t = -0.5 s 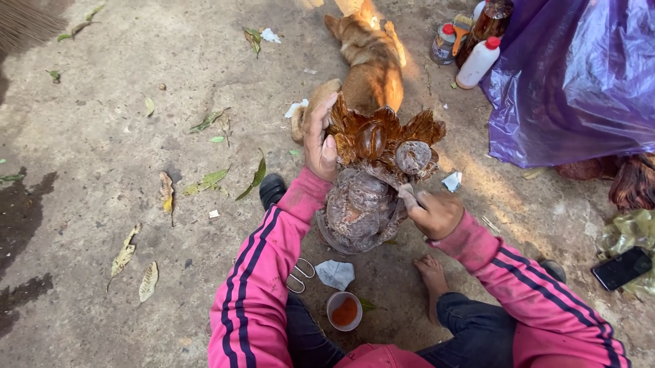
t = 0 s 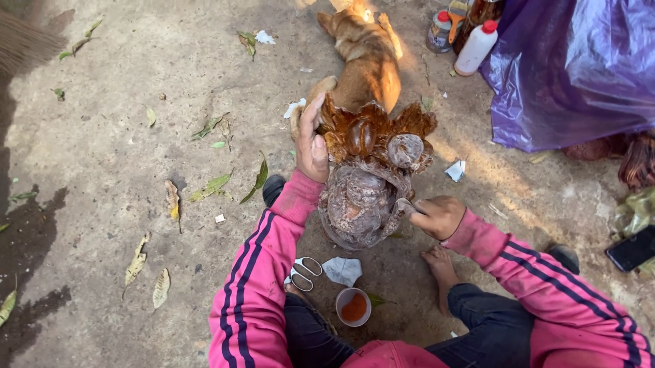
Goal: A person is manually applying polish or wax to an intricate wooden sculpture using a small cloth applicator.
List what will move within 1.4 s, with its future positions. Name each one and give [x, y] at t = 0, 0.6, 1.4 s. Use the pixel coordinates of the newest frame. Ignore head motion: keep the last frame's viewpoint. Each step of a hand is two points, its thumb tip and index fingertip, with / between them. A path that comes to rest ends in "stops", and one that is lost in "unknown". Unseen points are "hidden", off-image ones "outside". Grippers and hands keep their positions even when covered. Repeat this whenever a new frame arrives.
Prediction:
small cloth applicator: [405, 206] [406, 197] [396, 223]
left hand: [322, 137]/[325, 95] [356, 189]/[339, 159] [408, 235]/[386, 211]
right hand: [417, 212]/[418, 215] [419, 202]/[410, 200] [407, 234]/[397, 227]

